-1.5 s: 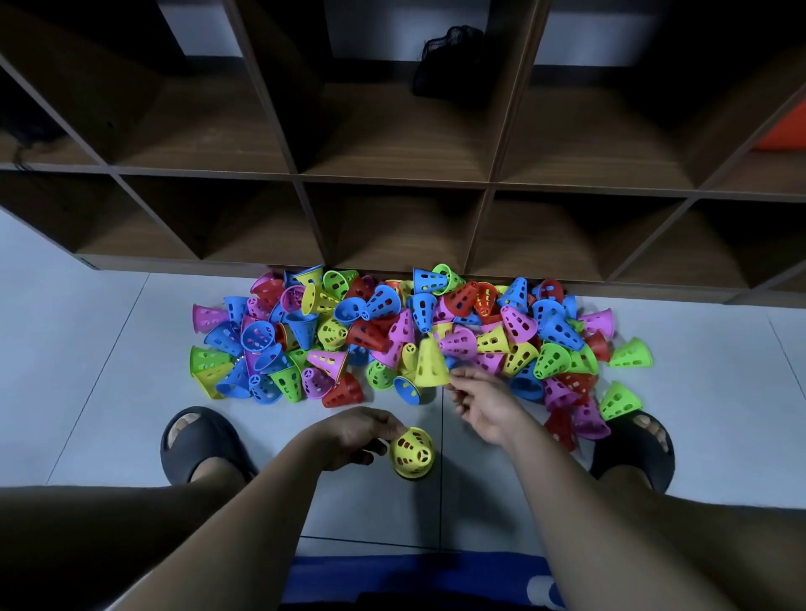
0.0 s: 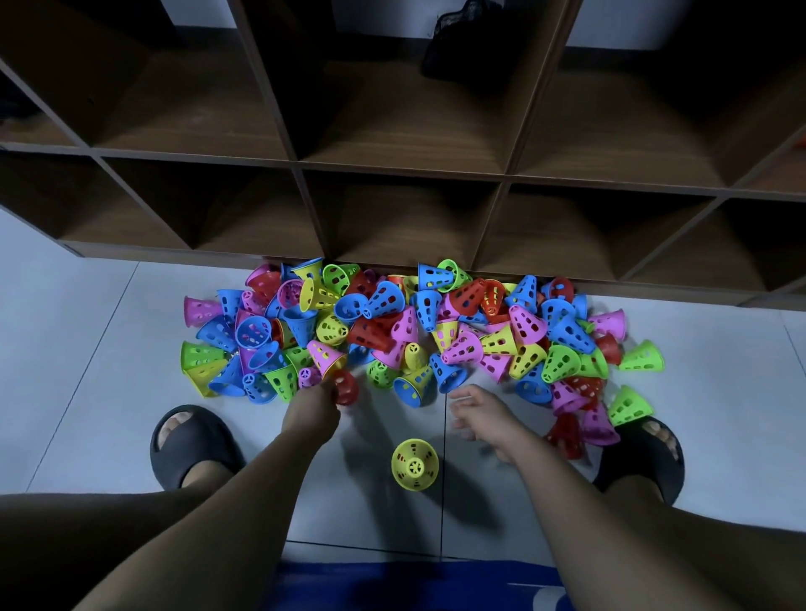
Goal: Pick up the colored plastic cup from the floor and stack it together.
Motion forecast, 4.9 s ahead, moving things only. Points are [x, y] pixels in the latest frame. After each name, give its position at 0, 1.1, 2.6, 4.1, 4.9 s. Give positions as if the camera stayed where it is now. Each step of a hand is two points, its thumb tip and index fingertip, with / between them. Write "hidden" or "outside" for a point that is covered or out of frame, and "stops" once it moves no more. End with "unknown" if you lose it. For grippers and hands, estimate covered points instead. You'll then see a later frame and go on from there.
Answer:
red perforated cup: [344, 388] [433, 433] hidden hidden hidden
blue perforated cup: [448, 374] [443, 353] [413, 471] [413, 471] hidden
yellow perforated cup: [413, 384] [413, 384] [421, 377] [422, 480] hidden
pink perforated cup: hidden [457, 383] [457, 383] [422, 442] [414, 464]
left hand: [324, 403]/[335, 383] [418, 401]/[413, 411] [424, 389]/[421, 372] [418, 425]/[430, 430] [395, 412]/[403, 413]
right hand: [456, 407]/[448, 398] [464, 367]/[454, 365] [481, 398]/[472, 381] [444, 436]/[433, 423] [453, 419]/[451, 413]

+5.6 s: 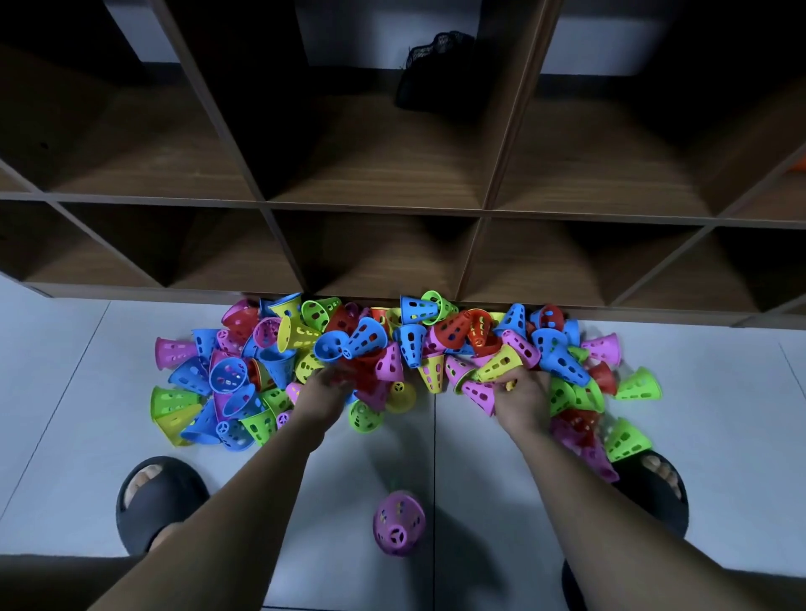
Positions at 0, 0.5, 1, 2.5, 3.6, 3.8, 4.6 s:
red perforated cup: [359, 370] [363, 395] [404, 451] hidden hidden hidden hidden
yellow perforated cup: [499, 365] [482, 391] [481, 393] [399, 526] stops
green perforated cup: [364, 416] [364, 416] [364, 416] [364, 416] [361, 429] [362, 451] [355, 444]
pink perforated cup: [480, 396] [480, 396] [480, 396] [480, 396] [456, 425] [451, 437] [390, 536]
left hand: [350, 379]/[356, 374] [348, 395]/[353, 389] [377, 432]/[392, 427] [370, 487]/[372, 495] [374, 431]/[371, 417] [373, 465]/[369, 447] [349, 440]/[353, 432]
right hand: [497, 389]/[499, 388] [497, 391]/[492, 385] [486, 415]/[483, 408] [435, 506]/[430, 495] [465, 439]/[456, 417] [466, 441]/[464, 436] [409, 510]/[406, 508]

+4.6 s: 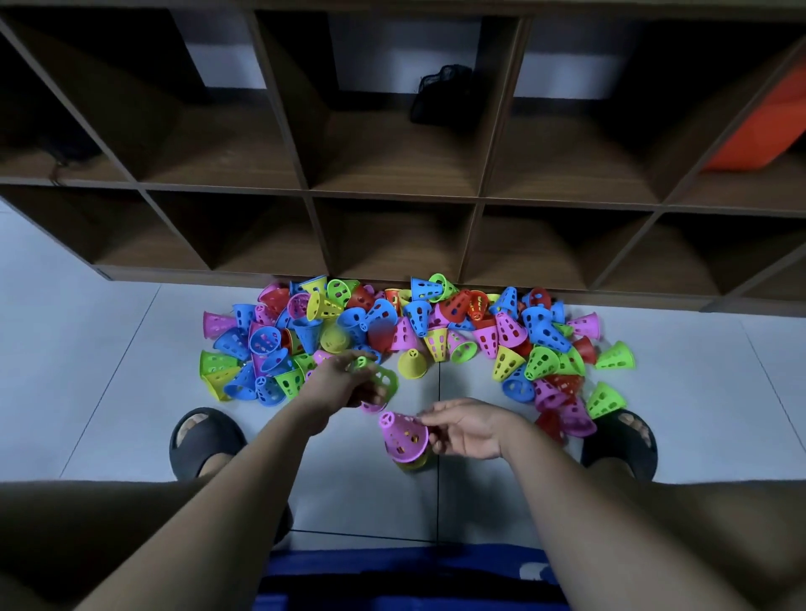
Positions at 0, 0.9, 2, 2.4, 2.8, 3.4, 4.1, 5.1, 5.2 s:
green perforated cup: [375, 378] [412, 452] [406, 389] [406, 389] [406, 389] [406, 389] [406, 389] hidden hidden
pink perforated cup: [373, 403] [373, 403] [373, 403] [373, 403] [371, 403] [382, 354] [398, 350] hidden hidden
blue perforated cup: [379, 315] [379, 315] [379, 315] [379, 315] [379, 315] [379, 315] [408, 328] [404, 382] [404, 386]
left hand: [372, 365]/[375, 363] [414, 446]/[429, 450] [370, 351]/[383, 359] [368, 371]/[379, 373] [365, 378]/[374, 381] [359, 330]/[374, 336] [388, 314]/[404, 321] [357, 345]/[362, 334] [359, 344]/[361, 330]
right hand: [419, 423]/[416, 422] [425, 439]/[421, 465] [415, 350]/[411, 348] [415, 350]/[409, 349] [403, 346]/[402, 353] [425, 348]/[420, 350] [412, 336]/[404, 339] [417, 362]/[409, 361] [416, 367]/[417, 365]

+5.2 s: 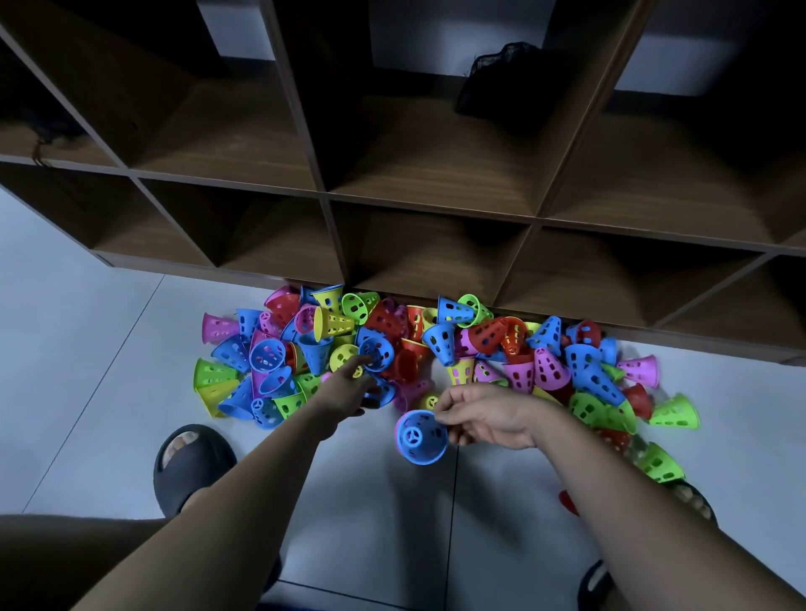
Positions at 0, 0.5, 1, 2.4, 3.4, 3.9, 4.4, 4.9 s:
blue perforated cup: [375, 350] [375, 352] [374, 345] [434, 411] [413, 461] hidden hidden hidden
green perforated cup: [474, 310] [474, 310] [465, 298] hidden [423, 429] [420, 441] stops
yellow perforated cup: [345, 359] [345, 359] [345, 359] [345, 359] [345, 359] [345, 359] [376, 379] [387, 369]
left hand: [371, 378]/[376, 360] [370, 381]/[375, 370] [370, 375]/[378, 365] [409, 385]/[413, 397] [378, 421]/[378, 426] [357, 379]/[348, 365] [365, 374]/[355, 366] [365, 359]/[367, 366]
right hand: [438, 422]/[439, 419] [455, 358]/[445, 351] [454, 324]/[432, 315] [498, 326]/[475, 314] [442, 420]/[441, 417] [495, 355]/[496, 344] [499, 343]/[500, 327] [473, 349]/[473, 312]

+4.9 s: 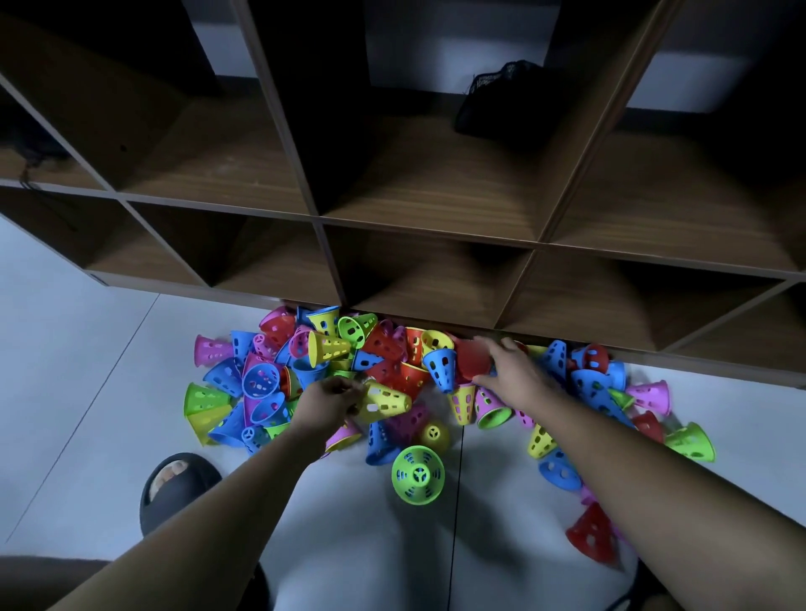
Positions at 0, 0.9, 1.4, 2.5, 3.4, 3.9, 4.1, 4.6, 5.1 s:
yellow perforated cup: [383, 402] [417, 456] [404, 531] hidden hidden hidden hidden hidden hidden
red perforated cup: [474, 359] [454, 366] [417, 491] [420, 473] [420, 473] [420, 473] [420, 473] hidden hidden
green perforated cup: [283, 436] [283, 436] [283, 436] [282, 438] [327, 451] [417, 425] [433, 464] [412, 499] hidden
blue perforated cup: [441, 369] [441, 369] [441, 369] [442, 370] [420, 399] [478, 349] [481, 377] [427, 467] [419, 473]
left hand: [360, 389]/[363, 395] [395, 418]/[401, 430] [387, 456]/[386, 465] [279, 448]/[271, 423] [306, 432]/[305, 445] [388, 404]/[387, 422] [404, 439]/[403, 455] [388, 475]/[379, 482] [381, 450]/[382, 436]
right hand: [475, 377]/[475, 337] [466, 356]/[462, 345] [424, 472]/[406, 457] [455, 380]/[445, 349] [439, 405]/[440, 407] [497, 374]/[482, 362] [501, 409]/[479, 397] [464, 449]/[451, 458] [479, 437]/[472, 434]

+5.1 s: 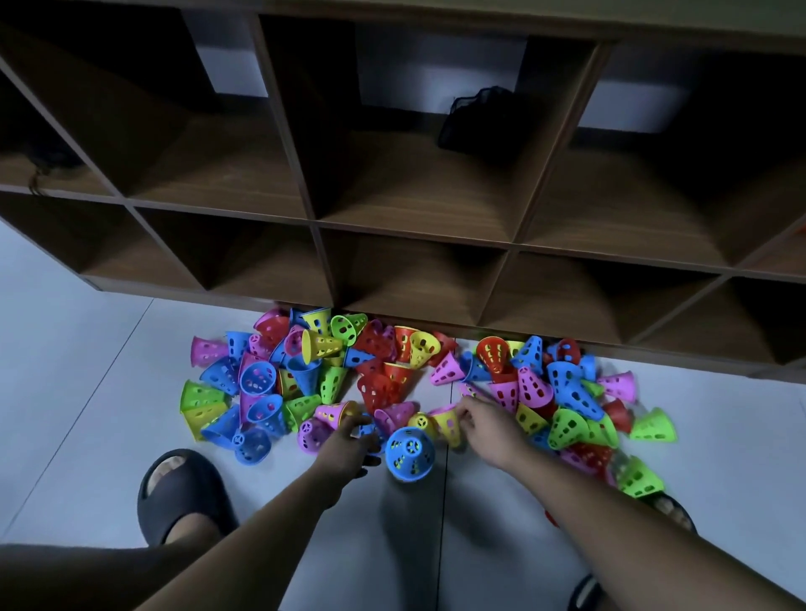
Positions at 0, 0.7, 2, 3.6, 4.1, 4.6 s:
blue perforated cup: [369, 432] [364, 434] [425, 438] hidden hidden hidden
pink perforated cup: [445, 411] [444, 407] [441, 410] [410, 455] stops
nested pink and green cups: hidden hidden hidden [476, 400] [468, 401] [428, 404]
left hand: [373, 436]/[374, 423] [358, 440]/[362, 433] [390, 425]/[404, 428] [331, 419]/[327, 411] [308, 415]/[303, 416] [328, 422]/[329, 417]
right hand: [464, 422]/[457, 420] [456, 422]/[449, 414] [458, 396]/[447, 405] [490, 397]/[484, 392] [481, 402]/[487, 394] [451, 403]/[452, 394]

